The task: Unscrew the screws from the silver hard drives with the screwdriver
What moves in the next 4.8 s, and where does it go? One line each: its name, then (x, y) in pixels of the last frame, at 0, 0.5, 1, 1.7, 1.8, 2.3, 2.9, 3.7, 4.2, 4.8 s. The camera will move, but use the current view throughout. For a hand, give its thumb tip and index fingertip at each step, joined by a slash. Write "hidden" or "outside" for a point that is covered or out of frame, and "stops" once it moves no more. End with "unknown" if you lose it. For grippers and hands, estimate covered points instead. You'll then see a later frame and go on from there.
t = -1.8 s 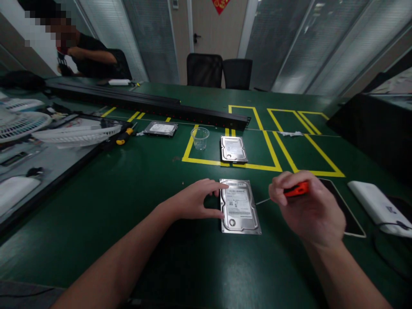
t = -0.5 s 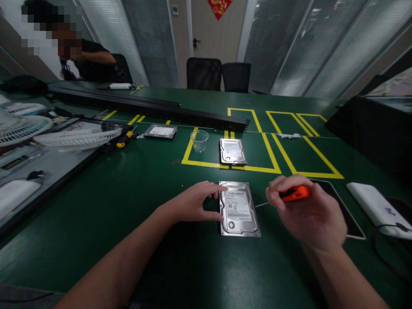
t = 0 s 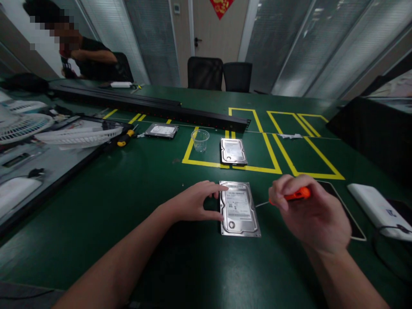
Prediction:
right hand: (313, 184)/(290, 194) (306, 189)/(292, 194) (299, 190)/(295, 193) (311, 188)/(288, 196) (304, 191)/(292, 196) (305, 192)/(294, 197) (305, 189)/(291, 189) (302, 193)/(292, 196) (301, 196)/(294, 196) (312, 189)/(288, 194)

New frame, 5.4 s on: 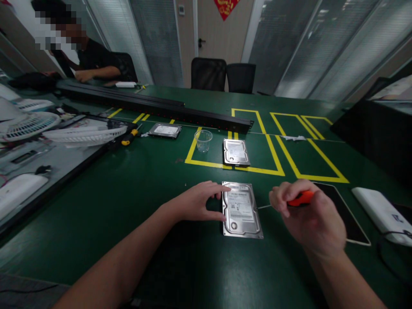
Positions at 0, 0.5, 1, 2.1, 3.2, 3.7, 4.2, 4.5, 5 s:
orange and black screwdriver: (293, 200) (305, 198) (298, 195) (299, 194) (257, 218) stops
silver hard drive with white label: (241, 209) (241, 209) (241, 209) (241, 209) (237, 201) stops
left hand: (226, 223)/(233, 191) (201, 180)/(201, 173) (189, 185)/(184, 187) (218, 228)/(225, 233) (223, 226)/(226, 228) stops
right hand: (317, 190)/(290, 201) (336, 188)/(307, 197) (319, 184)/(299, 191) (312, 185)/(295, 193) (242, 225)/(234, 219) stops

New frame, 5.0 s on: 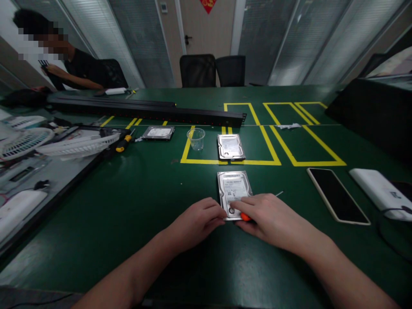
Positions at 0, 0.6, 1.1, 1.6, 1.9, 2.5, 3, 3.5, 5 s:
orange and black screwdriver: (256, 209) (256, 202) (246, 206) (243, 207) (238, 211) stops
left hand: (222, 222)/(226, 221) (222, 225)/(230, 201) (223, 224)/(228, 209) (224, 224)/(230, 206) stops
right hand: (241, 220)/(235, 214) (278, 186)/(255, 208) (260, 193)/(245, 212) (261, 188)/(233, 205) (245, 207)/(239, 205) (254, 194)/(229, 206) (255, 197)/(234, 211) (250, 207)/(237, 213) (252, 204)/(234, 203)

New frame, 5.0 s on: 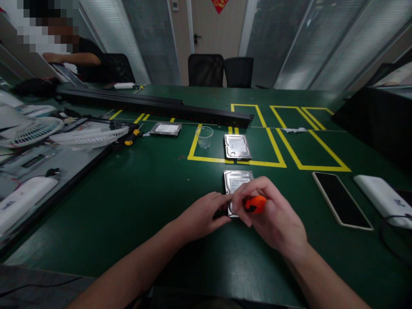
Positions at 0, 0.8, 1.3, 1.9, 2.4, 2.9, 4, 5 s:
right hand: (265, 199)/(247, 198) (263, 208)/(256, 208) (259, 214)/(252, 204) (274, 197)/(247, 209) (271, 197)/(246, 212) (269, 200)/(248, 213) (262, 212)/(254, 210) (261, 217)/(257, 207)

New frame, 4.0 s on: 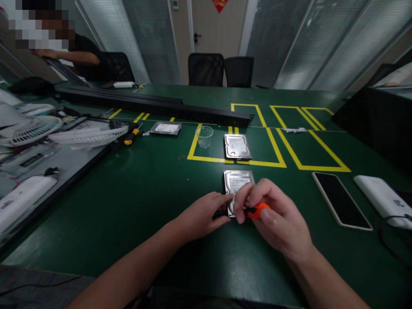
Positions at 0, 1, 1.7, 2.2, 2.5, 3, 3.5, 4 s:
orange and black screwdriver: (252, 212) (253, 212) (251, 209) (259, 207) (322, 204) (287, 225) (276, 221) (289, 191)
left hand: (231, 220)/(235, 208) (231, 220)/(236, 208) (231, 219)/(236, 208) (230, 221)/(236, 208) (212, 196)/(210, 185) (190, 179)/(190, 181) (192, 174)/(194, 177) (240, 202)/(244, 206)
right hand: (262, 212)/(254, 210) (261, 217)/(258, 207) (265, 209)/(244, 210) (279, 205)/(256, 207) (302, 205)/(299, 196) (262, 221)/(264, 207) (253, 214)/(250, 207) (260, 192)/(259, 184)

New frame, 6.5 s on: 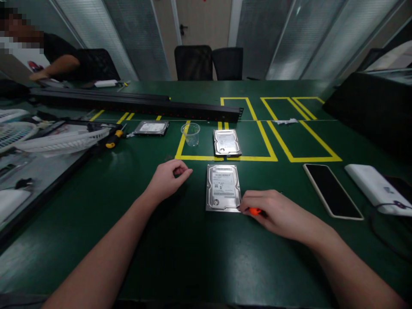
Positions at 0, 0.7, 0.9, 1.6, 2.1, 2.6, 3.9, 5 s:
orange and black screwdriver: (264, 211) (266, 211) (266, 210) (265, 209) (265, 208) (303, 187) (272, 194) (269, 198)
left hand: (191, 171)/(187, 175) (192, 172)/(188, 176) (192, 173)/(188, 176) (193, 173)/(189, 177) (193, 173)/(189, 177) (199, 204)/(202, 172) (209, 216)/(217, 177) (209, 217)/(216, 177)
right hand: (251, 211)/(243, 218) (253, 211)/(243, 216) (253, 211)/(244, 216) (252, 211)/(244, 216) (250, 211)/(243, 214) (334, 183)/(300, 180) (296, 179)/(271, 190) (295, 184)/(267, 187)

